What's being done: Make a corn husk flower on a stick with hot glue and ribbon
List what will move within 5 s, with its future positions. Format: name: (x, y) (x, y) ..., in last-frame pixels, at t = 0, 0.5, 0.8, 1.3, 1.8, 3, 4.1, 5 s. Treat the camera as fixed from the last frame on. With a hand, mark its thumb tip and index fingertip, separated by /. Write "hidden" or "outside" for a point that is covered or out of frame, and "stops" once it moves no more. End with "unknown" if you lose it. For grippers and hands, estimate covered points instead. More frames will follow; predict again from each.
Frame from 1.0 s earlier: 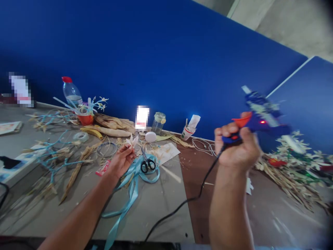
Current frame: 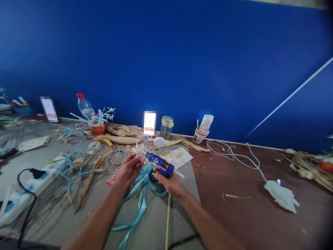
right hand: (155, 173)/(155, 169) (154, 174)/(156, 171) (154, 174)/(156, 171) (154, 173)/(157, 174) (154, 174)/(157, 176) (154, 175)/(159, 178) stops

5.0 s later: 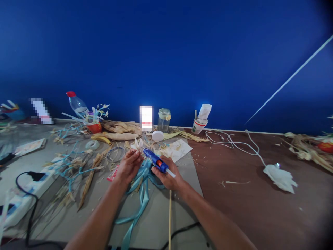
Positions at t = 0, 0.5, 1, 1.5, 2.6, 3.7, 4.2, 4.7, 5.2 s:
blue hot glue gun: (156, 162) (154, 163) (158, 163) (174, 158) (185, 169) stops
white corn husk flower: (138, 146) (138, 146) (138, 146) (136, 146) (141, 150) (143, 151) (142, 151) (143, 150) (145, 149)
left hand: (140, 153)/(136, 153) (140, 153)/(137, 153) (140, 153)/(136, 153) (138, 152)/(135, 153) (141, 156)/(139, 154) (142, 157)/(141, 154) (142, 155)/(140, 154) (143, 157)/(141, 155) (145, 157)/(143, 157)
right hand: (152, 168)/(157, 172) (152, 168)/(158, 172) (157, 172)/(159, 168) (178, 166)/(178, 158) (144, 157)/(144, 157) (149, 156)/(148, 158) (166, 145)/(166, 148) (145, 155)/(145, 155) (145, 154)/(147, 156)

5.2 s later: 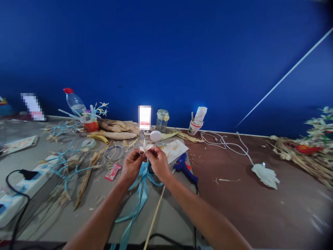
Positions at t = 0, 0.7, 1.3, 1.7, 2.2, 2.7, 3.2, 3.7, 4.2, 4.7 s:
right hand: (146, 152)/(147, 154) (146, 152)/(146, 153) (151, 147)/(152, 151) (152, 151)/(154, 152) (149, 151)/(151, 153) (151, 153)/(152, 154) (149, 157)/(148, 154) (147, 162)/(145, 156) (151, 162)/(149, 156) (148, 162)/(148, 158)

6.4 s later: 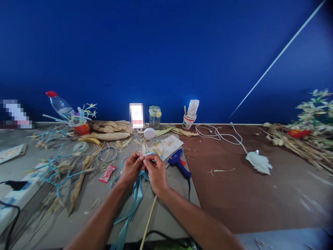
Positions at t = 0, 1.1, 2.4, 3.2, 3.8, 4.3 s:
white corn husk flower: (144, 151) (141, 150) (142, 150) (145, 154) (146, 154) (134, 145)
left hand: (145, 157)/(143, 158) (143, 156)/(141, 155) (144, 157)/(143, 158) (146, 160)/(146, 160) (147, 160)/(147, 160) (136, 153)/(135, 154)
right hand: (145, 159)/(146, 159) (146, 160)/(143, 157) (150, 158)/(145, 156) (145, 160)/(144, 157) (156, 149)/(151, 155) (170, 155)/(172, 164)

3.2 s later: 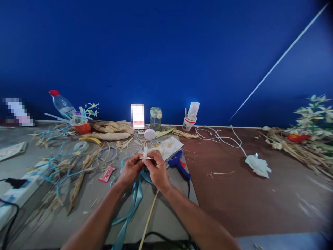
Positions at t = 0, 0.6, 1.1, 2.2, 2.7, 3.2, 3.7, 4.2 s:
blue hot glue gun: (177, 162) (177, 162) (173, 163) (179, 154) (160, 158) (154, 163) stops
white corn husk flower: (145, 154) (147, 155) (135, 145) (133, 145) (132, 145) (136, 147) stops
left hand: (147, 160)/(146, 160) (147, 160)/(147, 161) (137, 154)/(136, 154) (135, 153)/(135, 152) (134, 152)/(135, 150) (136, 152)/(136, 152) stops
right hand: (145, 160)/(145, 157) (157, 150)/(152, 156) (170, 156)/(172, 165) (178, 161)/(179, 156) (155, 168)/(152, 161) (150, 172)/(150, 167) stops

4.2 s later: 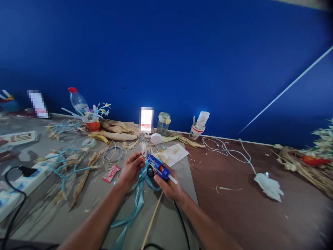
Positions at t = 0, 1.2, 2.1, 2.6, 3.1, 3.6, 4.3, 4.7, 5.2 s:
blue hot glue gun: (159, 169) (157, 170) (156, 169) (154, 170) (155, 169) (155, 169) (160, 170) (182, 172) (182, 174)
right hand: (155, 177)/(155, 172) (154, 178)/(154, 176) (153, 178)/(156, 178) (152, 178)/(154, 178) (153, 176)/(154, 177) (152, 176)/(153, 176) (158, 179)/(159, 173) (183, 180)/(182, 174) (174, 168)/(169, 165)

